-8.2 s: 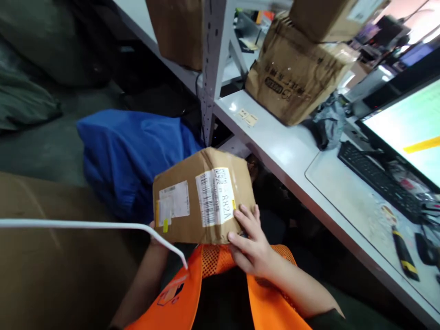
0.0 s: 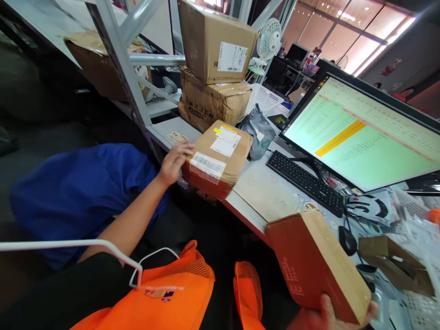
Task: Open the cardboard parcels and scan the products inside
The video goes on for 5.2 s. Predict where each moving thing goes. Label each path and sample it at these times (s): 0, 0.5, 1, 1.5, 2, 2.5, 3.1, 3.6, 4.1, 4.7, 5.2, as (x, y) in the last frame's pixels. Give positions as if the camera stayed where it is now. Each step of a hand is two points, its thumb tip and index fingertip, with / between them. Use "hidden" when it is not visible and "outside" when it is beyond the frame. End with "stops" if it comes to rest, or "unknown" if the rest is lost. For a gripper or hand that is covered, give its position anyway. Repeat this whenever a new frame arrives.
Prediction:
large cardboard parcel with yellow sticker: (217, 158) (212, 149) stops
small Sbeauty cardboard box: hidden (295, 236) (299, 237) (289, 214) (288, 202) (292, 206) (298, 214) (284, 203) (314, 217) (303, 212) (305, 213)
gray barcode scanner: (375, 291) (375, 291) (375, 291) (375, 291) (388, 305) (352, 277) (388, 302) stops
black and yellow utility knife: hidden hidden hidden (336, 248) (336, 248) (336, 248) (336, 248) (336, 248) (340, 249) (352, 286) (364, 272)
left hand: (184, 152)/(191, 153) (269, 233)/(270, 207) (274, 195)/(280, 207) (281, 201)/(280, 185) (318, 186)/(311, 182) (324, 190)/(314, 186) (297, 210)/(299, 201) (267, 219)/(283, 195) (307, 240)/(341, 206) (302, 240)/(315, 215) (305, 240)/(318, 223)

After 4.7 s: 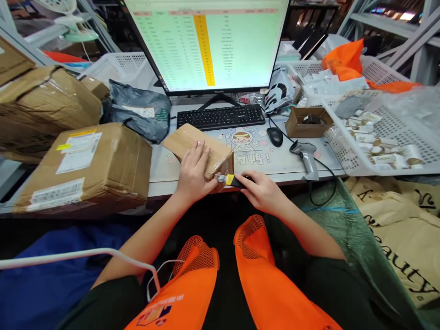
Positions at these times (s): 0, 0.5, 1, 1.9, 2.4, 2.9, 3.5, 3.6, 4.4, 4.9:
small Sbeauty cardboard box: (199, 153) (198, 153) (165, 154) (186, 156) (186, 155) (192, 154) (198, 156) (200, 155) (201, 156) (179, 147)
black and yellow utility knife: (236, 181) (243, 161) (270, 175) (221, 176) (222, 170) (230, 166) (220, 150) (262, 151) (265, 154) (251, 160)
left hand: (219, 174)/(212, 146) (216, 173)/(216, 151) (162, 173)/(151, 167) (204, 175)/(195, 162) (203, 175)/(197, 163) (216, 176)/(206, 160) (228, 170)/(222, 160) (229, 170)/(222, 160) (229, 168)/(221, 159) (205, 159)/(195, 147)
right hand: (244, 188)/(233, 175) (256, 166)/(247, 156) (274, 182)/(271, 171) (235, 181)/(223, 171) (236, 174)/(224, 164) (242, 173)/(232, 160) (237, 155)/(240, 155) (263, 155)/(266, 156) (262, 155)/(265, 158) (220, 146)/(214, 137)

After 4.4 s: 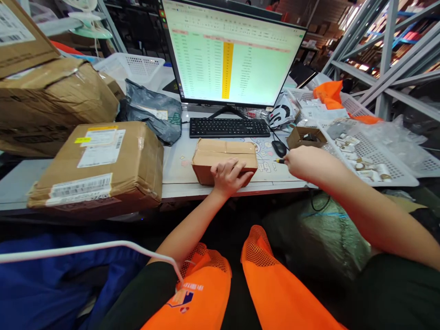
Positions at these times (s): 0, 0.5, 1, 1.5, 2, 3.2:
small Sbeauty cardboard box: (224, 159) (209, 149) (200, 153) (214, 156) (213, 161) (223, 167)
black and yellow utility knife: (283, 161) (274, 165) (266, 169) stops
pale blue-white product box: hidden hidden hidden hidden (209, 156) (232, 163)
left hand: (250, 172)/(241, 164) (232, 162)/(222, 151) (219, 170)/(216, 158) (232, 173)/(228, 167) (211, 186)/(207, 177) (213, 159)/(230, 153)
right hand: (280, 162)/(281, 166) (243, 151)/(236, 144) (226, 154)/(219, 155) (249, 146)/(240, 154) (254, 144)/(253, 142) (228, 192)/(244, 165)

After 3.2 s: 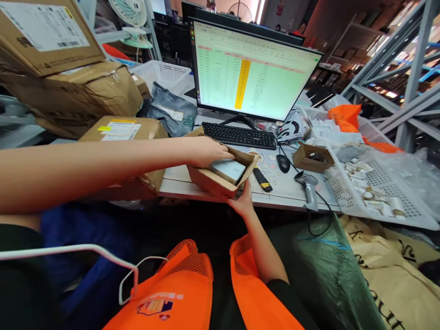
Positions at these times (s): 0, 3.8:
gray barcode scanner: (309, 188) (266, 209)
pale blue-white product box: (229, 170) (186, 177)
left hand: (212, 163)/(230, 160) (194, 165)/(213, 166)
right hand: (222, 198)/(244, 174) (261, 227)/(258, 221)

